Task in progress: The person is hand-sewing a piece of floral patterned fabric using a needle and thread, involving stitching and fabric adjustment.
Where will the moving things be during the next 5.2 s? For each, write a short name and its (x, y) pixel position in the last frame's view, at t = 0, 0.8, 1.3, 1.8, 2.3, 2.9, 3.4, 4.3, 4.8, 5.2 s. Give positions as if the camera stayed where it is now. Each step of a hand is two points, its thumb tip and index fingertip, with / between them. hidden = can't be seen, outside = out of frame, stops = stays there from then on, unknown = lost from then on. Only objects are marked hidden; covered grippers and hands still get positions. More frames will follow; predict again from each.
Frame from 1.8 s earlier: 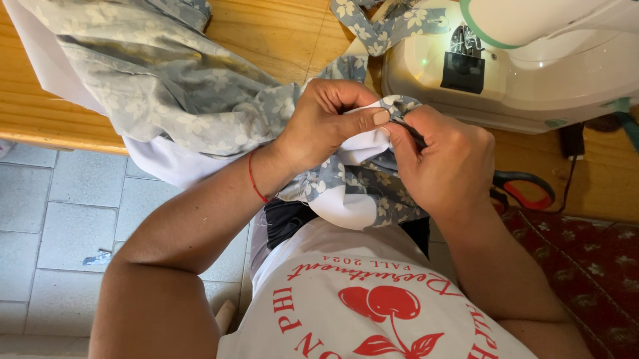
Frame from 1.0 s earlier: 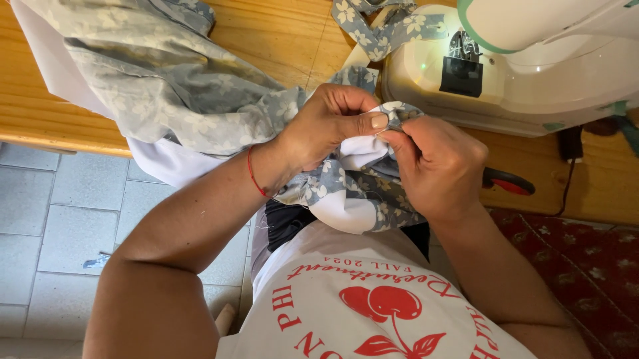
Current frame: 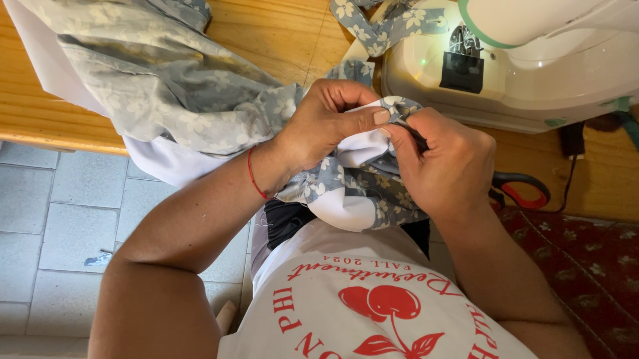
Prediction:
red and black handled scissors: (500, 184) (493, 178) (495, 159) (510, 183) (512, 163) (531, 203) (506, 186) stops
right hand: (396, 117)/(410, 142) (393, 118)/(407, 140) (379, 138)/(395, 144) (405, 125)/(414, 121) (411, 115)/(408, 113) (454, 113)/(487, 55) (406, 127)/(413, 140) (403, 129)/(406, 138) (401, 129)/(406, 135) (398, 126)/(404, 138)

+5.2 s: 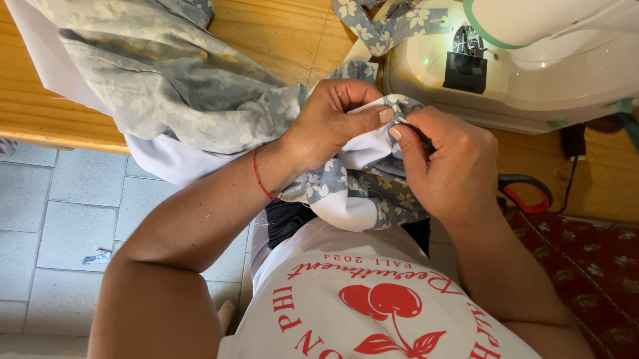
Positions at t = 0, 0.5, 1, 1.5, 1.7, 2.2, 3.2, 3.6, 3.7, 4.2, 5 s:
red and black handled scissors: (505, 186) (502, 186) (502, 188) (502, 189) (502, 190) (499, 188) (503, 187) (504, 188) (504, 188) (501, 181) (443, 143)
right hand: (402, 127)/(408, 138) (402, 127)/(403, 134) (402, 128)/(406, 142) (403, 130)/(405, 141) (403, 129)/(406, 144) (403, 127)/(405, 140) (399, 127)/(417, 151) (400, 127)/(416, 147) (400, 128)/(414, 146) (396, 132)/(415, 147) (394, 143)/(421, 128)

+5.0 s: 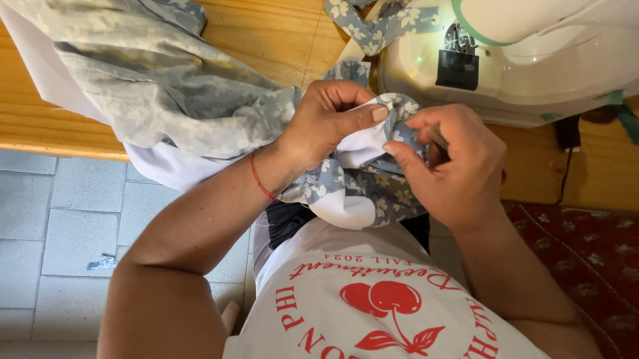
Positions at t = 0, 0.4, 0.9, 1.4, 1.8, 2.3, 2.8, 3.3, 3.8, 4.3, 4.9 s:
grey-blue floral fabric with white panels: (248, 118) (249, 119) (258, 119) (262, 117) (270, 120) (259, 117) stops
red and black handled scissors: (437, 140) (489, 170) (455, 134) (492, 176) (511, 175) (552, 200) (520, 177) (519, 178) (518, 177) (517, 179) (511, 180)
left hand: (384, 112)/(381, 117) (387, 113)/(381, 121) (398, 101)/(382, 120) (401, 101)/(381, 124) (397, 108)/(363, 140) (395, 114)/(377, 128) (393, 111)/(386, 125) (395, 112)/(391, 124) (396, 114)/(389, 127) (398, 115)/(390, 128) (400, 118)/(394, 132)
right hand: (389, 141)/(415, 126) (393, 120)/(411, 127) (410, 131)/(437, 119) (411, 107)/(429, 115) (442, 92)/(463, 90) (454, 133)/(430, 112) (406, 126)/(414, 138) (403, 127)/(410, 139) (402, 129)/(408, 142) (402, 130)/(409, 145) (401, 132)/(404, 138)

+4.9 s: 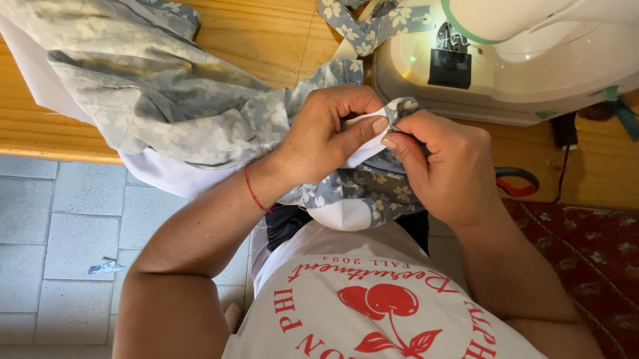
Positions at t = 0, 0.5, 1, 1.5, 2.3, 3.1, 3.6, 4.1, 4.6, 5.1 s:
grey-blue floral fabric with white panels: (248, 121) (247, 120) (249, 120) (249, 120) (250, 121) (243, 119) (226, 117) (203, 109) (226, 109) (233, 107)
red and black handled scissors: (503, 179) (499, 173) (446, 143) (506, 159) (432, 141) (445, 136) (461, 131) (417, 141) (418, 145) (420, 148)
left hand: (390, 119)/(385, 133) (385, 124)/(373, 136) (385, 117)/(380, 132) (388, 118)/(374, 138) (387, 121)/(373, 142) (386, 137)/(365, 139) (342, 134)/(340, 130) (321, 95)/(315, 110) (395, 146)/(408, 121) (380, 129)/(367, 125)
right hand: (393, 133)/(396, 139) (391, 136)/(405, 154) (417, 134)/(418, 127) (407, 124)/(400, 136) (393, 134)/(407, 140) (424, 126)/(435, 130) (425, 123)/(438, 132) (425, 141)/(411, 140) (426, 129)/(436, 135) (397, 143)/(409, 146)

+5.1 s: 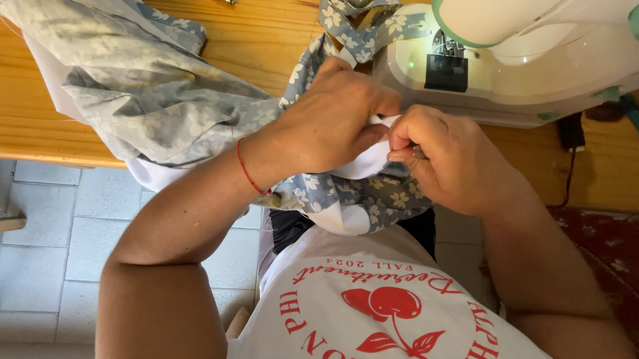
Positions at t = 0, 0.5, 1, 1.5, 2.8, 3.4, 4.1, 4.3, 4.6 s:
grey-blue floral fabric with white panels: (236, 116) (211, 105) (210, 106) (275, 122) (307, 99) (320, 168) (318, 141) (314, 134) (307, 112)
red and black handled scissors: (417, 153) (437, 157) (485, 129) (512, 147) (515, 187) (504, 167) (525, 177) (524, 180) (535, 185)
left hand: (378, 134)/(364, 131) (319, 97)/(338, 98) (355, 109)/(358, 96) (220, 38)/(230, 34) (383, 39)/(406, 5) (401, 138)/(372, 127) (352, 92)/(376, 90) (357, 86)/(352, 74) (339, 65)/(334, 49)
right hand: (395, 148)/(406, 150) (408, 155)/(426, 160) (423, 148)/(417, 141) (431, 141)/(440, 137) (433, 173)/(446, 176) (442, 175)/(450, 182) (450, 167)/(464, 168) (454, 170)/(459, 171) (453, 162)/(467, 172)

